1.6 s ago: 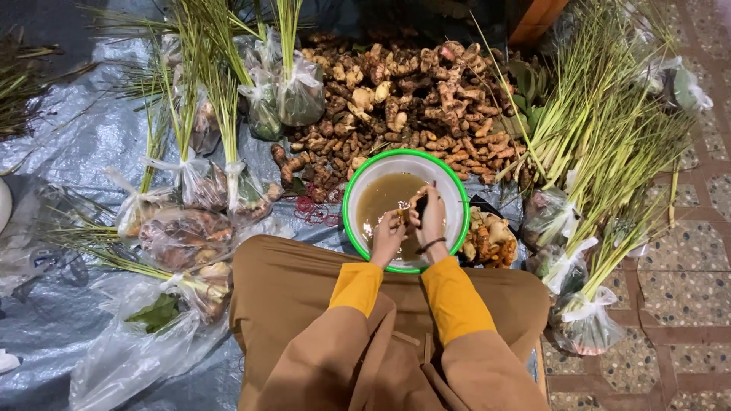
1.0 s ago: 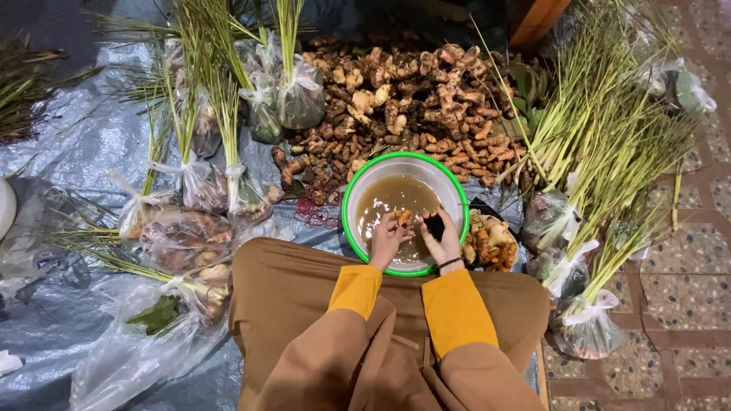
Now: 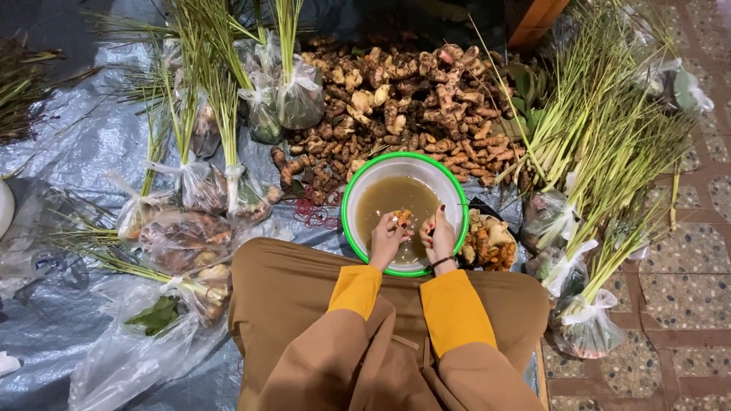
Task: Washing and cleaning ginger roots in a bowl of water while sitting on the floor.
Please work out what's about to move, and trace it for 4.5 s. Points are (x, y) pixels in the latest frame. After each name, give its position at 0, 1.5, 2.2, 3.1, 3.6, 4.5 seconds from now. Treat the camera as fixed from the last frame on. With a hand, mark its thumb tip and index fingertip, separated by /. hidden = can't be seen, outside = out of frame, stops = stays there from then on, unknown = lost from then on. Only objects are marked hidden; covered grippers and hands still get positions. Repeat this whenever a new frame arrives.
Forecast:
black scrubbing pad: (431, 232) (432, 229) (436, 231) (436, 232) (436, 231) (418, 219)
right hand: (446, 203)/(435, 226) (432, 212)/(434, 205) (453, 205)/(441, 224) (450, 208)/(444, 228) (450, 208)/(442, 225) (425, 211)/(425, 210)

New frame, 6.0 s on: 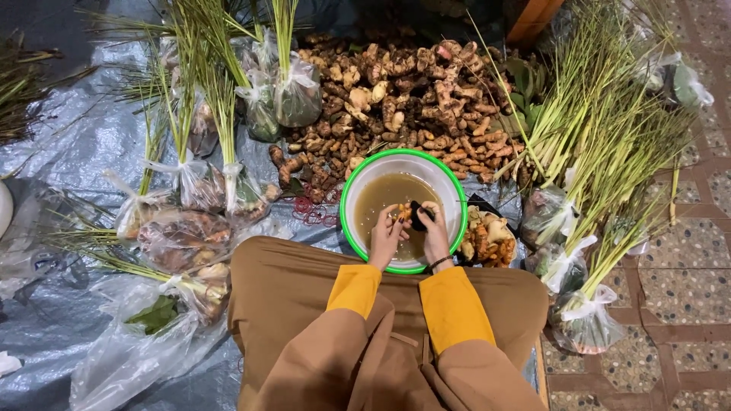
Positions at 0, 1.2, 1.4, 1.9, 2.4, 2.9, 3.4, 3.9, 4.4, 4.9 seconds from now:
black scrubbing pad: (418, 216) (420, 222) (424, 218) (416, 222) (416, 221) (413, 225) (409, 225) (403, 223) (418, 223) (421, 222)
small knobby orange root: (402, 212) (408, 220) (410, 219) (405, 226) (395, 207) (501, 242) hidden hidden hidden hidden
left hand: (399, 220)/(395, 204) (404, 222)/(406, 215) (400, 220)/(403, 213) (394, 217)/(402, 213) (390, 215)/(390, 203) (496, 243)/(502, 238) (497, 250)/(494, 245) (472, 211)/(466, 205) (405, 231)/(396, 208) (411, 257)/(404, 239)
right hand: (420, 206)/(425, 205) (424, 207)/(427, 208) (429, 207)/(433, 207) (416, 206)/(417, 209) (419, 205)/(420, 208) (410, 210)/(414, 212) (406, 212)/(410, 214) (410, 217)/(412, 216) (421, 209)/(424, 212) (425, 207)/(428, 209)

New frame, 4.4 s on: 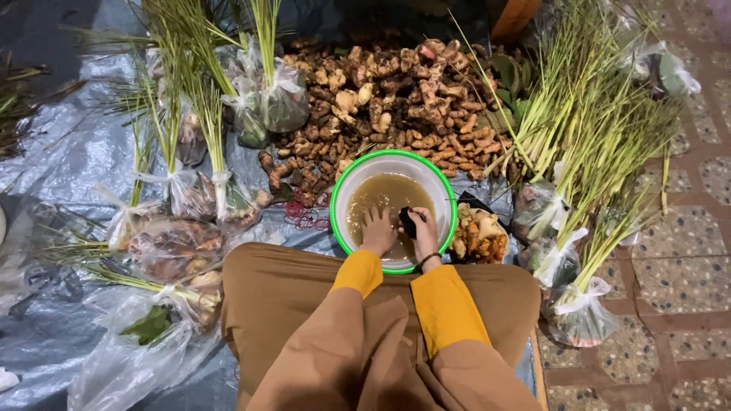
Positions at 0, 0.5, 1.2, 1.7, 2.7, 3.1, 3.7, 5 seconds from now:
elongated brown-orange root: hidden hidden hidden (393, 225) (375, 216) (381, 212) stops
left hand: (396, 231)/(387, 208) (403, 257)/(396, 239) (408, 259)/(390, 256) (398, 232)/(392, 238) (374, 207)/(371, 205) (370, 206)/(364, 204) (378, 212)/(366, 205) (384, 219)/(385, 213)
right hand: (410, 208)/(413, 211) (414, 207)/(417, 208) (412, 207)/(416, 209) (414, 207)/(417, 210) (388, 219)/(396, 218) (404, 212)/(415, 211) (407, 214)/(417, 213) (399, 214)/(405, 212)

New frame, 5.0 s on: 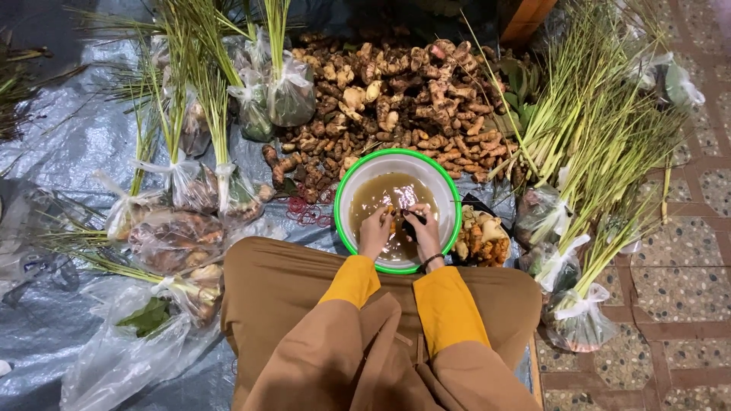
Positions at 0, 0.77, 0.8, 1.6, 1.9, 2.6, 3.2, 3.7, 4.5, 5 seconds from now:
elongated brown-orange root: (389, 215) (391, 213) (389, 213) (389, 218) (393, 219) (400, 219) (403, 219) (405, 221) (408, 226) (394, 217)
left hand: (389, 216)/(391, 211) (390, 221)/(388, 210) (389, 221)/(388, 210) (387, 214)/(396, 213) (389, 212)/(398, 221) (401, 220)/(399, 212) (398, 232)/(398, 215) (399, 232)/(404, 214) (404, 235)/(411, 222) (388, 226)/(394, 217)
right hand: (406, 212)/(411, 210) (401, 213)/(403, 215) (400, 213)/(402, 215) (387, 223)/(392, 213) (393, 219)/(396, 216) (403, 215)/(402, 214) (403, 213)/(403, 214) (416, 208)/(414, 209) (420, 212)/(418, 213) (396, 220)/(403, 205)

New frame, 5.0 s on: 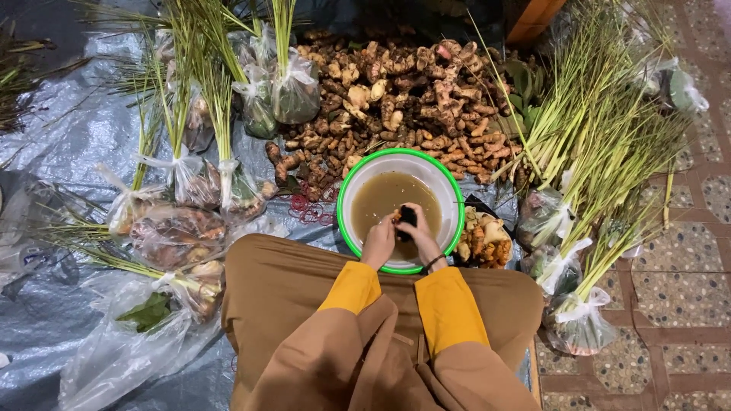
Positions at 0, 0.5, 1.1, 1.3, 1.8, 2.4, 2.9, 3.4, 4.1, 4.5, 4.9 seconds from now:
left hand: (390, 226)/(396, 217) (395, 229)/(401, 225) (391, 229)/(397, 217) (399, 231)/(401, 233) (400, 232)/(405, 221) (398, 227)/(399, 219) (401, 232)/(407, 219) (387, 221)/(399, 222) (397, 221)/(394, 234) (401, 232)/(401, 228) (402, 227)/(400, 229)
right hand: (398, 220)/(405, 204) (406, 212)/(406, 213) (397, 215)/(396, 216) (400, 214)/(399, 213) (412, 210)/(410, 211) (402, 216)/(400, 214) (418, 209)/(416, 209) (395, 223)/(400, 206) (401, 211)/(402, 214) (409, 208)/(412, 222) (409, 208)/(412, 223)

